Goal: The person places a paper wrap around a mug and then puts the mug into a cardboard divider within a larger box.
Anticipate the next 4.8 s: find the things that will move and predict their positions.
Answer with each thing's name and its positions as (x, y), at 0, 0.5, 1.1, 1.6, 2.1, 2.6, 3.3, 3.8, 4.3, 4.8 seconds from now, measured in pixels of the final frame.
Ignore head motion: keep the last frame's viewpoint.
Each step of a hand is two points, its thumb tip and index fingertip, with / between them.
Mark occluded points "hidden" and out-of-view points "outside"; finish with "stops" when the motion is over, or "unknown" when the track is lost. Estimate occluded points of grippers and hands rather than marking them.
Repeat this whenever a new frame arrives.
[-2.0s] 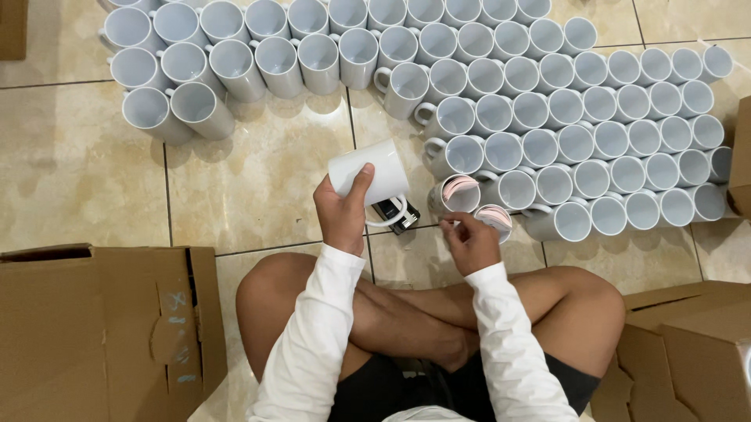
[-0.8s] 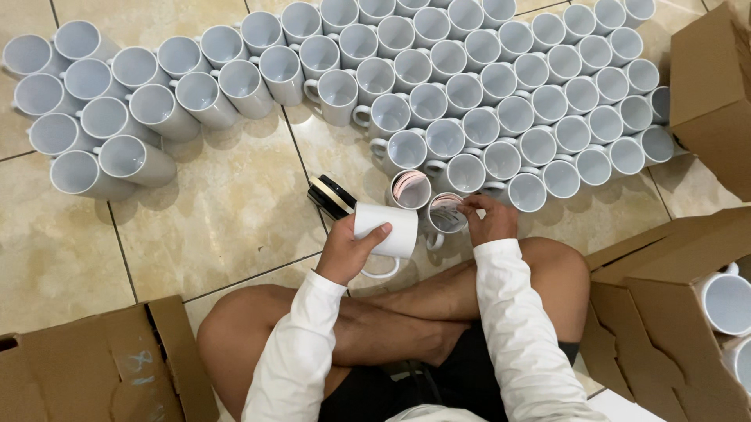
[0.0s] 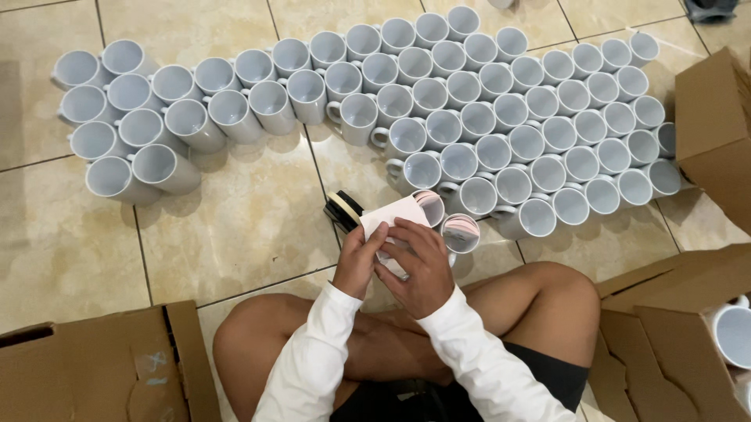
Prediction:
white ceramic mug: (393, 232) (384, 225) (392, 226) (391, 234) (391, 236) (390, 235) (391, 234) (391, 234) (389, 235) (369, 224)
pale pink paper wrap: (393, 219) (380, 228) (392, 231) (390, 240) (390, 241) (389, 239) (389, 238) (388, 238) (386, 238) (366, 228)
left hand: (386, 221)/(398, 222) (382, 226)/(385, 222) (388, 243)/(349, 209) (390, 271)/(367, 210) (387, 273)/(362, 209) (385, 271)/(364, 212) (384, 266)/(364, 211) (385, 266)/(364, 214) (384, 266)/(360, 216) (370, 253)/(338, 208)
right hand: (376, 260)/(381, 247) (397, 245)/(400, 213) (411, 252)/(420, 218) (415, 258)/(419, 220) (415, 256)/(417, 217) (412, 257)/(417, 215) (411, 255)/(417, 212) (410, 256)/(414, 214) (409, 257)/(412, 214) (416, 240)/(414, 177)

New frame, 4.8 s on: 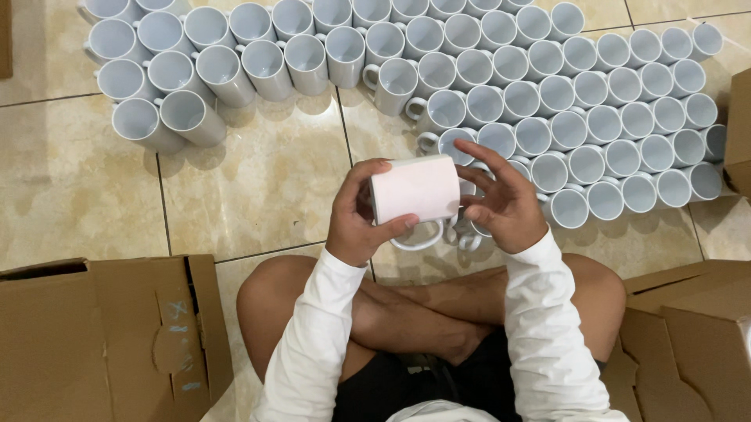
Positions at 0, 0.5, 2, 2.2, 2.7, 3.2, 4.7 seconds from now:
white ceramic mug: (414, 191) (344, 158) (359, 163) (376, 175) (418, 195) (420, 200) (374, 168)
pale pink paper wrap: (417, 193) (347, 155) (363, 165) (384, 179) (433, 205) (435, 212) (380, 170)
left hand: (412, 222)/(384, 172) (356, 176)/(306, 152) (379, 189)/(327, 157) (397, 203)/(354, 165) (432, 226)/(418, 190) (434, 233)/(428, 198) (394, 195)/(348, 159)
right hand: (462, 213)/(465, 147) (407, 214)/(408, 207) (411, 243)/(418, 238) (424, 223)/(427, 211) (469, 192)/(470, 193) (440, 193)/(441, 187) (404, 214)/(413, 215)

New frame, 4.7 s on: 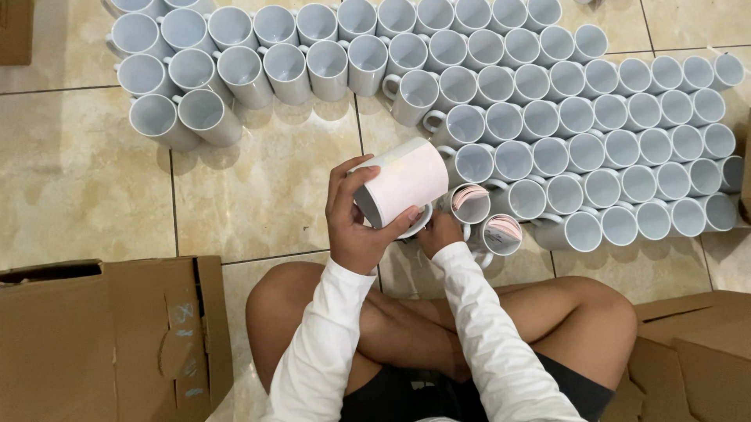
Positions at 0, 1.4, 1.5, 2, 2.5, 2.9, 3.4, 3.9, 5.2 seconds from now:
white ceramic mug: (400, 183) (405, 189) (405, 190) (408, 189) (418, 189) (426, 192) (429, 195) (438, 201) (598, 367)
pale pink paper wrap: (406, 185) (409, 192) (410, 194) (413, 193) (423, 191) (431, 193) (435, 196) (443, 201) (620, 381)
left hand: (418, 211)/(375, 172) (419, 219)/(374, 180) (421, 220)/(375, 181) (422, 218)/(379, 178) (429, 216)/(387, 176) (437, 221)/(396, 177) (443, 230)/(405, 186) (448, 235)/(412, 189) (582, 391)/(611, 335)
right hand: (416, 225)/(424, 226) (426, 233)/(438, 229) (426, 234)/(436, 229) (465, 230)/(469, 217) (465, 227)/(462, 231) (445, 223)/(496, 191) (444, 220)/(492, 190) (452, 220)/(497, 179) (640, 405)/(641, 366)

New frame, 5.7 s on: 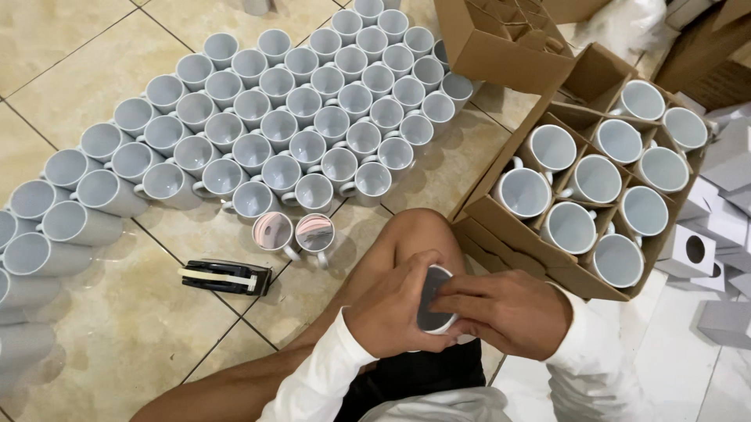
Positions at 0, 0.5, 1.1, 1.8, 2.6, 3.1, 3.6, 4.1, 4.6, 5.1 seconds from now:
white ceramic mug: (437, 301) (598, 152) (627, 94) (602, 90) (602, 94) (599, 96) (596, 99) (593, 101) (583, 110) (590, 104)
pale pink paper wrap: hidden hidden (625, 116) (602, 108) (594, 108) (587, 105) (585, 111) (586, 121) (585, 117) (583, 113)
left hand: (461, 337)/(445, 269) (595, 191)/(574, 103) (581, 138)/(566, 113) (576, 148)/(556, 100) (550, 135)/(547, 121) (551, 134)/(548, 124) (549, 136)/(545, 122) (548, 133)/(550, 106) (546, 134)/(552, 112) (547, 132)/(552, 100)
right hand: (455, 326)/(435, 306) (632, 181)/(618, 175) (651, 99)/(644, 99) (631, 86)/(630, 86) (620, 95)/(627, 91) (609, 100)/(618, 98) (614, 110)/(623, 108) (624, 113)/(618, 115) (600, 137)/(585, 126) (609, 124)/(597, 122)

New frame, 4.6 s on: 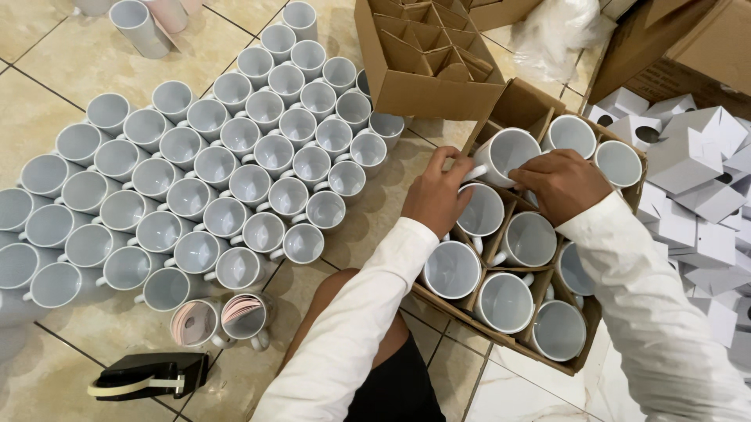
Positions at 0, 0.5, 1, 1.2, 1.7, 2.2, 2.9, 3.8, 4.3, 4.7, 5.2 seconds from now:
white ceramic mug: (507, 158) (510, 157) (520, 155) (514, 156) (505, 158) (500, 156) (515, 152) (608, 132) (595, 116) (557, 110) (557, 109)
pale pink paper wrap: (506, 172) (503, 169) (501, 166) (494, 166) (484, 163) (489, 161) (496, 158) (606, 142) (588, 124) (547, 133) (541, 132)
left hand: (469, 192)/(471, 169) (469, 190)/(468, 158) (472, 190)/(468, 149) (472, 189)/(465, 152) (469, 189)/(465, 153) (472, 190)/(479, 173) (466, 189)/(481, 160) (487, 178)/(485, 161) (508, 162)/(512, 142) stops
right hand: (528, 186)/(510, 176) (532, 178)/(519, 177) (517, 166)/(523, 163) (509, 158)/(521, 157) (484, 177)/(491, 170) (487, 180)/(480, 174) (518, 180)/(514, 168) (658, 146)/(662, 144) (635, 116)/(639, 109) (587, 119)/(577, 115) (552, 128)/(557, 117)

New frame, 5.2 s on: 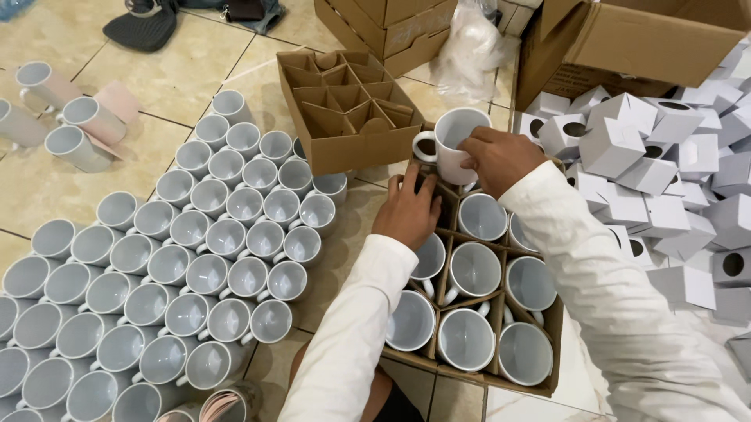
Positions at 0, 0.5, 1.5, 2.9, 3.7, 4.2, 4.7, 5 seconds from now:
white ceramic mug: (461, 144) (470, 136) (443, 147) (443, 159) hidden hidden hidden hidden
white ceramic mug: (142, 403) (142, 403) (142, 403) (142, 403) (142, 403) (142, 403) (132, 406) outside
left hand: (437, 200)/(431, 179) (435, 198)/(430, 181) (433, 200)/(432, 185) (388, 195)/(396, 173) outside outside outside outside
right hand: (462, 161)/(465, 150) (481, 150)/(483, 137) (470, 142)/(465, 143) (471, 391)/(462, 385) outside outside/(138, 416) outside outside

